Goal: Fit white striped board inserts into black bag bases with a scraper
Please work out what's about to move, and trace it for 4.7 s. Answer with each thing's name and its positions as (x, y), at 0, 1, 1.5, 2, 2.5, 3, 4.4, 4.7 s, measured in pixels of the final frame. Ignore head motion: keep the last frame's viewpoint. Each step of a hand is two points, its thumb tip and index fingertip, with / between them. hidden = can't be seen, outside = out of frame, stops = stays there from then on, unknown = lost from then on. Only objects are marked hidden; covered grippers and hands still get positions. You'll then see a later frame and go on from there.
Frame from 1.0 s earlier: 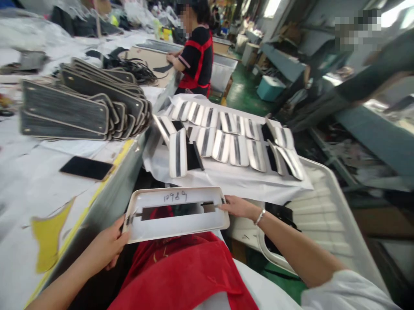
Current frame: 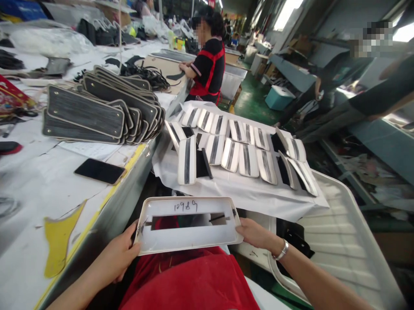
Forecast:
black bag base with white numbered frame: (189, 223) (192, 223) (190, 224) (188, 228) (186, 233) (192, 244) (179, 236) (182, 236)
white striped board insert: (188, 160) (188, 160) (203, 150) (224, 135) (202, 183) (195, 217) (179, 225) (179, 226)
right hand: (237, 228)/(237, 234) (206, 178)/(210, 183) unknown

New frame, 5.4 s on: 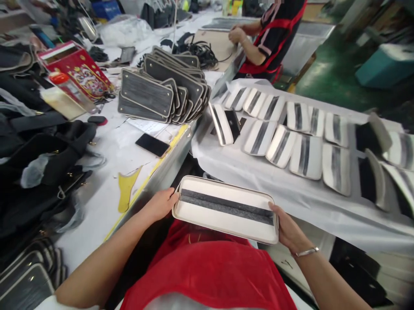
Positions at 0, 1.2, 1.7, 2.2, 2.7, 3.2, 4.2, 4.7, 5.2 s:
left hand: (179, 193)/(175, 201) (177, 188)/(175, 196) (181, 183)/(177, 192) (180, 184)/(176, 192) (179, 187)/(178, 197) (181, 192)/(176, 200) (181, 193)/(176, 196) (181, 186)/(178, 194) (184, 189)/(178, 194)
right hand: (268, 204)/(257, 205) (193, 205)/(189, 186) (195, 202)/(191, 184) (193, 206)/(189, 187) stops

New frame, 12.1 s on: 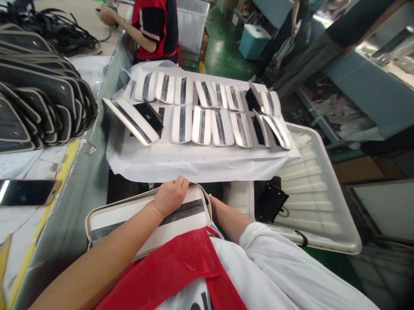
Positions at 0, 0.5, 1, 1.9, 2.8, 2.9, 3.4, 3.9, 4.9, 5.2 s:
black bag base with white numbered frame: (150, 227) (149, 232) (147, 233) (142, 232) (140, 231) (140, 231) (139, 231) (142, 228) (146, 226) (148, 228)
white striped board insert: (150, 220) (149, 223) (146, 224) (141, 224) (139, 224) (139, 224) (138, 224) (141, 221) (145, 219) (147, 221)
left hand: (185, 185)/(183, 186) (194, 221)/(193, 200) (192, 221)/(192, 199) (192, 223)/(192, 201) (189, 222)/(190, 201) (190, 222)/(190, 201) (191, 222)/(191, 200) (192, 222)/(187, 189) (91, 233)/(83, 240) (94, 227)/(93, 218)

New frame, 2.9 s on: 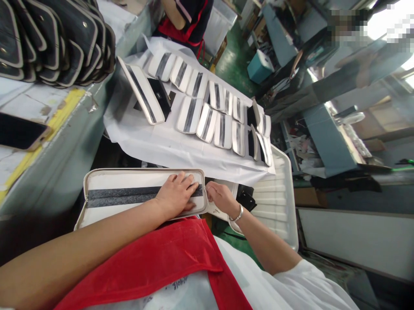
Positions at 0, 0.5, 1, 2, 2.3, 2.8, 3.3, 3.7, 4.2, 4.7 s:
black bag base with white numbered frame: (144, 202) (143, 202) (147, 200) (154, 198) (154, 201) (157, 202) (156, 201) (157, 201) (156, 201) (154, 208)
white striped board insert: (144, 195) (143, 195) (147, 193) (154, 192) (154, 194) (157, 193) (156, 193) (156, 193) (156, 193) (154, 197)
left hand: (194, 203)/(198, 184) (195, 203)/(198, 184) (197, 203)/(199, 173) (96, 192)/(82, 198) (99, 187)/(94, 179) (132, 179)/(147, 166) (152, 174)/(158, 171) (152, 176)/(157, 172) (152, 179)/(155, 178) (139, 221)/(148, 212)
right hand: (207, 187)/(208, 195) (201, 188)/(208, 191) (198, 191)/(208, 192) (198, 186)/(209, 192) (201, 187)/(210, 193) (192, 185)/(194, 184) (171, 172)/(166, 169) (170, 174)/(168, 173) (170, 180)/(169, 179) (170, 217)/(168, 208)

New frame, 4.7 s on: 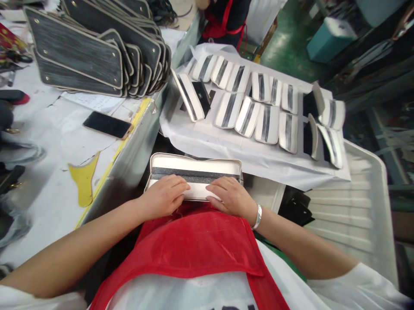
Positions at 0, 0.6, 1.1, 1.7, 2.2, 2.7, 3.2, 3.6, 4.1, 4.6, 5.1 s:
black bag base with white numbered frame: (195, 186) (194, 187) (195, 186) (193, 191) (194, 191) (196, 189) (194, 194) (193, 191) (196, 191) (199, 193) (201, 192)
left hand: (184, 193)/(190, 189) (188, 200)/(184, 202) (188, 196)/(193, 189) (198, 207)/(200, 202) (207, 212)/(211, 198) (208, 215)/(211, 198) (157, 201)/(159, 198) (158, 194)/(158, 195) (159, 193)/(157, 189) (213, 170)/(219, 159) (224, 163)/(226, 163)
right hand: (208, 196)/(207, 189) (201, 199)/(206, 202) (203, 193)/(204, 190) (226, 199)/(226, 204) (225, 199)/(227, 204) (224, 197)/(222, 195) (182, 209)/(176, 199) (180, 206)/(172, 197) (193, 207)/(185, 197) (237, 171)/(235, 161) (238, 164)/(234, 164)

